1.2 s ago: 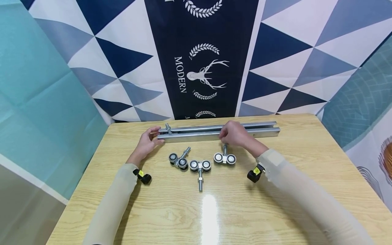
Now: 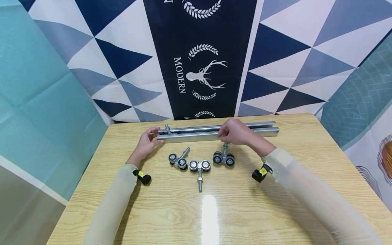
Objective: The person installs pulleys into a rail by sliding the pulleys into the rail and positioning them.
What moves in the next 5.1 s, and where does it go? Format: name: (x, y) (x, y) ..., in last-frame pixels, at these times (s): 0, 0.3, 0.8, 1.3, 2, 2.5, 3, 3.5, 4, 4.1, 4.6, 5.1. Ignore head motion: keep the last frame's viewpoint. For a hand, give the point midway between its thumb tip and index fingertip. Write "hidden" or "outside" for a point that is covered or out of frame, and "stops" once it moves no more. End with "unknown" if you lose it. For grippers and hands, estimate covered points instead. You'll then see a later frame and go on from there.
four-wheel metal pulley with bolt: (224, 157) (224, 155) (223, 154) (223, 154) (222, 155) (222, 156) (222, 156) (222, 156) (222, 156) (223, 155) (226, 152) (231, 148)
right hand: (227, 139) (227, 139) (224, 144) (221, 145) (224, 152) unknown

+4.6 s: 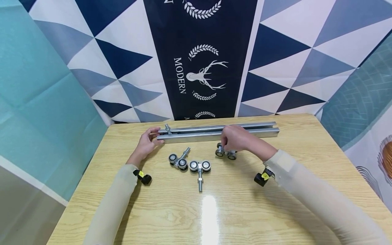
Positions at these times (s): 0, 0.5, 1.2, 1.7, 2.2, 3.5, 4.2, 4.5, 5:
four-wheel metal pulley with bolt: (226, 152) (231, 149) (242, 145) (250, 142) (255, 140) (271, 133) (279, 130) (284, 128) (291, 125)
right hand: (232, 148) (238, 145) (249, 140) (256, 138) (261, 136) (277, 128) (287, 124) (291, 122) (297, 119)

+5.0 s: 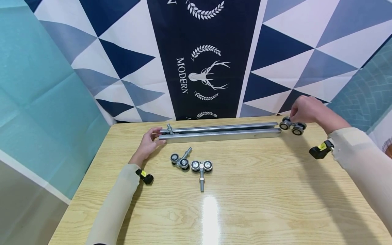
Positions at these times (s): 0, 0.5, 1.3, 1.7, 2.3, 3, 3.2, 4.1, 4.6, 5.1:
four-wheel metal pulley with bolt: (293, 126) (293, 127) (291, 132) (290, 134) (290, 133) (290, 134) (291, 134) (290, 133) stops
right hand: (299, 120) (300, 121) (297, 126) (297, 128) (296, 124) (295, 128) (296, 129) (294, 126) stops

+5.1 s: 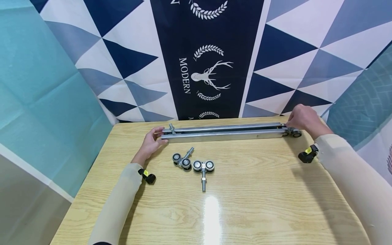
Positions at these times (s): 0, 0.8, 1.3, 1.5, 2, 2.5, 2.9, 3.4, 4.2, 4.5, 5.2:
four-wheel metal pulley with bolt: (292, 132) (287, 132) (287, 131) (287, 131) (287, 131) (287, 130) (284, 131) (283, 131) (280, 129) (278, 129) (267, 128)
right hand: (295, 125) (289, 125) (287, 122) (288, 120) (291, 117) (294, 117) (291, 118) (290, 117) (287, 116) (286, 116) (274, 117)

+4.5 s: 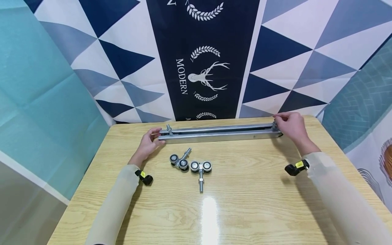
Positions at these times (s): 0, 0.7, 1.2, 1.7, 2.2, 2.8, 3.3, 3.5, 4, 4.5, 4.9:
four-wheel metal pulley with bolt: (274, 129) (264, 128) (254, 128) (245, 129) (234, 129) (221, 130) (220, 130) (220, 130) (220, 130) (220, 130) (224, 130)
right hand: (282, 116) (270, 118) (260, 119) (250, 120) (239, 121) (225, 123) (224, 122) (224, 122) (224, 122) stops

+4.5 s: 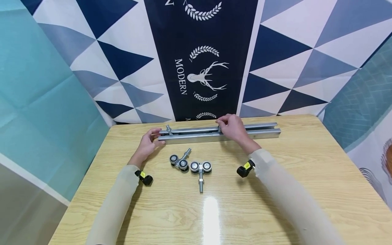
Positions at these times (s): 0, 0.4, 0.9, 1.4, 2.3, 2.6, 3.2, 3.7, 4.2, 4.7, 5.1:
four-wheel metal pulley with bolt: (220, 130) (223, 130) (209, 131) (199, 131) (200, 130) (199, 127) stops
right hand: (224, 122) (227, 121) (211, 123) (203, 124) (203, 121) (203, 120) (195, 143) (193, 150) (191, 151) (193, 155) (195, 154)

